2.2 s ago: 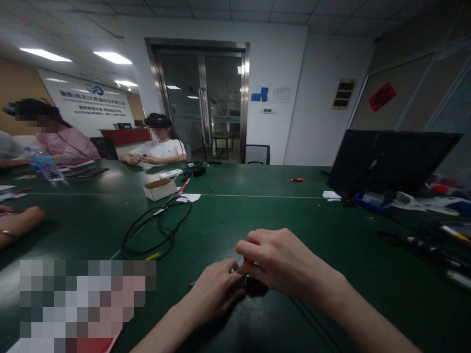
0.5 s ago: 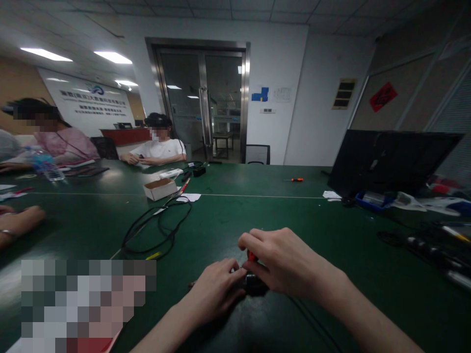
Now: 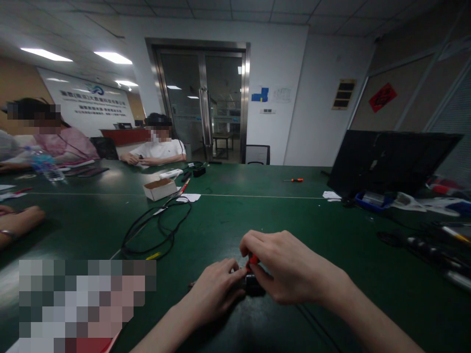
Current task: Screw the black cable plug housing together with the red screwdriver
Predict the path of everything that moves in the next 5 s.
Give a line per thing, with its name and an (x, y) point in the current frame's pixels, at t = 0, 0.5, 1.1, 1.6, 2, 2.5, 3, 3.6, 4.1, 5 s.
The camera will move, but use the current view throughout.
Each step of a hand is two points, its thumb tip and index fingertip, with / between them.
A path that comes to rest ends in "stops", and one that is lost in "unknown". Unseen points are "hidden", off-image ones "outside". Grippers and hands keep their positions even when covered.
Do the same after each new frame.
right hand: (255, 268)/(246, 261) (245, 261)/(252, 258) (245, 263)/(250, 257) (256, 264)/(248, 259) (244, 264)/(257, 260) (247, 260)/(251, 254) (255, 261)/(248, 255) (251, 263)/(251, 257) (251, 258)/(249, 255) (249, 257)/(250, 252)

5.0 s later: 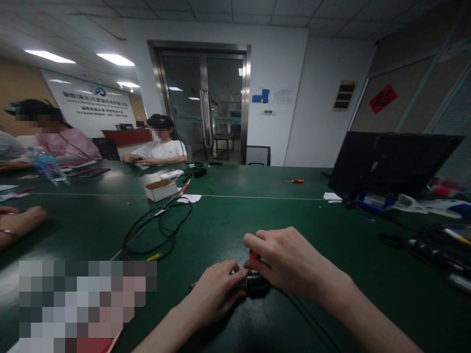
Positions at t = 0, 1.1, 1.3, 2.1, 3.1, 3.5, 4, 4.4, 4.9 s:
right hand: (249, 259)/(250, 253) (249, 268)/(252, 261) (256, 268)/(249, 262) (256, 270)/(250, 263) (252, 265)/(248, 258) (247, 266)/(252, 257) (244, 265)/(253, 256) (250, 261)/(247, 254) (257, 261)/(251, 253)

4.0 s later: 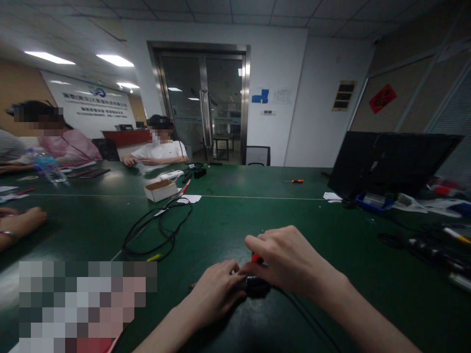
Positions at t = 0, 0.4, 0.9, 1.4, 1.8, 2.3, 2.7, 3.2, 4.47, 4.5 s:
right hand: (244, 265)/(253, 256) (250, 261)/(247, 254) (257, 261)/(251, 253) (245, 261)/(255, 254) (256, 263)/(255, 256) (257, 260)/(254, 255) (256, 259)/(254, 255) (246, 261)/(252, 252) (250, 267)/(250, 257) (252, 267)/(249, 257)

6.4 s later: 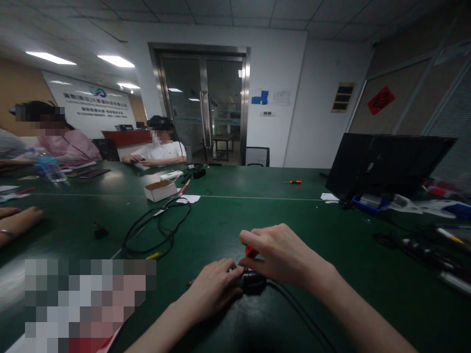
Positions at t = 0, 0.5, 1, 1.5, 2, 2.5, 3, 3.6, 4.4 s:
right hand: (243, 259)/(246, 250) (246, 257)/(243, 249) (250, 260)/(243, 248) (241, 256)/(250, 248) (246, 256)/(242, 250) (234, 255)/(238, 252) (243, 269)/(243, 267) (237, 236)/(248, 240) (230, 261)/(244, 265)

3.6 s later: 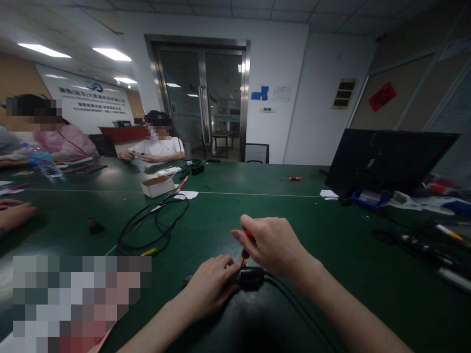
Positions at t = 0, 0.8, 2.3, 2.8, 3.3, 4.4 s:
right hand: (235, 232)/(246, 236) (226, 258)/(241, 261) (230, 245)/(240, 242) (241, 253)/(237, 240) (231, 256)/(237, 262) (233, 253)/(238, 257)

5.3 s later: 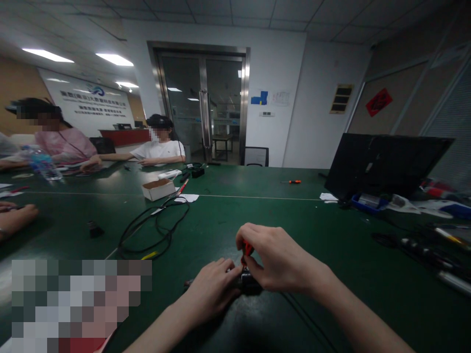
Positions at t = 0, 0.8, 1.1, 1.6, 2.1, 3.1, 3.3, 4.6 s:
right hand: (246, 259)/(240, 253) (233, 255)/(242, 247) (243, 252)/(235, 246) (228, 260)/(230, 258) (235, 254)/(247, 246) (226, 260)/(237, 265) (239, 245)/(237, 244) (234, 244)/(237, 241)

